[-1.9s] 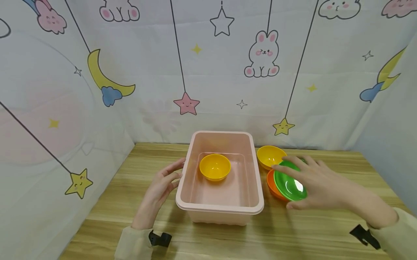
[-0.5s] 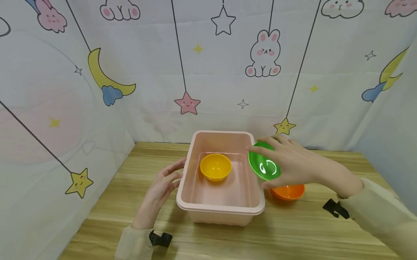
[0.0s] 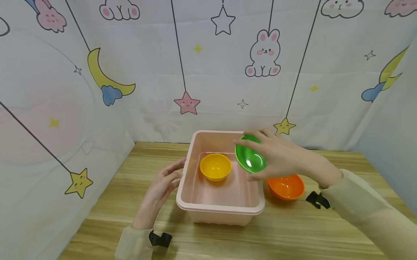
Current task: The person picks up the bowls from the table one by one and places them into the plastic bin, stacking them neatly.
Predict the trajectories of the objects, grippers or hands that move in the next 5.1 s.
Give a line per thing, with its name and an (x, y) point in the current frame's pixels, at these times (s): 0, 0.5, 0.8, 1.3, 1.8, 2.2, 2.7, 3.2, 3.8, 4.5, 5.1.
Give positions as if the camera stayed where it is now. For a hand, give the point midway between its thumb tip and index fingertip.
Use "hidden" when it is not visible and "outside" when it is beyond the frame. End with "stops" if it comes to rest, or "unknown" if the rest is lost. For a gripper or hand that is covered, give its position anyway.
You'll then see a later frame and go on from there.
green plastic bowl: (251, 155) (242, 152) (237, 151) (228, 150) (220, 149) (218, 150) (214, 150) (214, 152) (213, 158) (214, 161) (215, 163)
right hand: (236, 160) (227, 156) (222, 156) (214, 154) (206, 152) (203, 152) (199, 152) (198, 153) (197, 158) (197, 160) (198, 163)

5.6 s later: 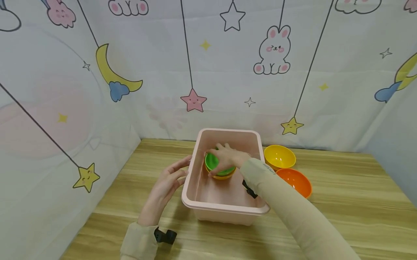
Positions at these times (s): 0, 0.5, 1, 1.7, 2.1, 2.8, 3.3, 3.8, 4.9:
right hand: (203, 162) (203, 163) (204, 164) (205, 162) (207, 160) (207, 157) (206, 153) (208, 151) (223, 145)

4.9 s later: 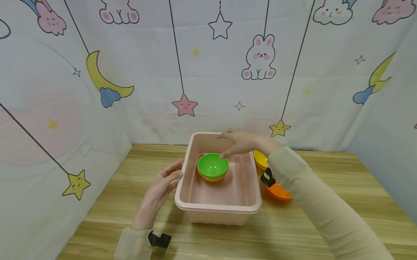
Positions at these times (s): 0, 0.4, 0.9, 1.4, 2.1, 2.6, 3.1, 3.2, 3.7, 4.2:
right hand: (214, 147) (221, 147) (230, 149) (237, 150) (245, 152) (249, 155) (254, 163) (255, 164) (259, 172) (261, 177)

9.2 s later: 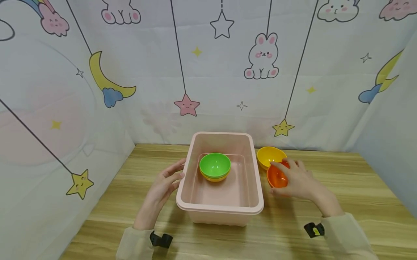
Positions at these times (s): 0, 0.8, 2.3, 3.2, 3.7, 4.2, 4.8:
orange plastic bowl: (283, 176) (282, 172) (274, 157) (264, 151) (258, 148) (252, 147) (246, 145)
right hand: (265, 175) (265, 172) (257, 157) (247, 152) (242, 150) (236, 149) (231, 147)

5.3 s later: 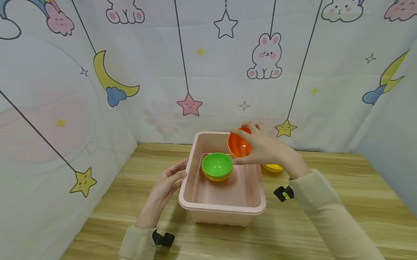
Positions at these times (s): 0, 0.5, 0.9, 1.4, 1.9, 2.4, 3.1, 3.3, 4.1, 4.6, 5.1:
orange plastic bowl: (242, 144) (237, 143) (232, 144) (226, 147) (220, 147) (217, 147) (216, 150) (216, 150) (215, 156) (215, 158) (217, 159)
right hand: (228, 147) (222, 146) (218, 147) (212, 150) (207, 150) (203, 149) (202, 150) (201, 150) (201, 154) (200, 156) (201, 158)

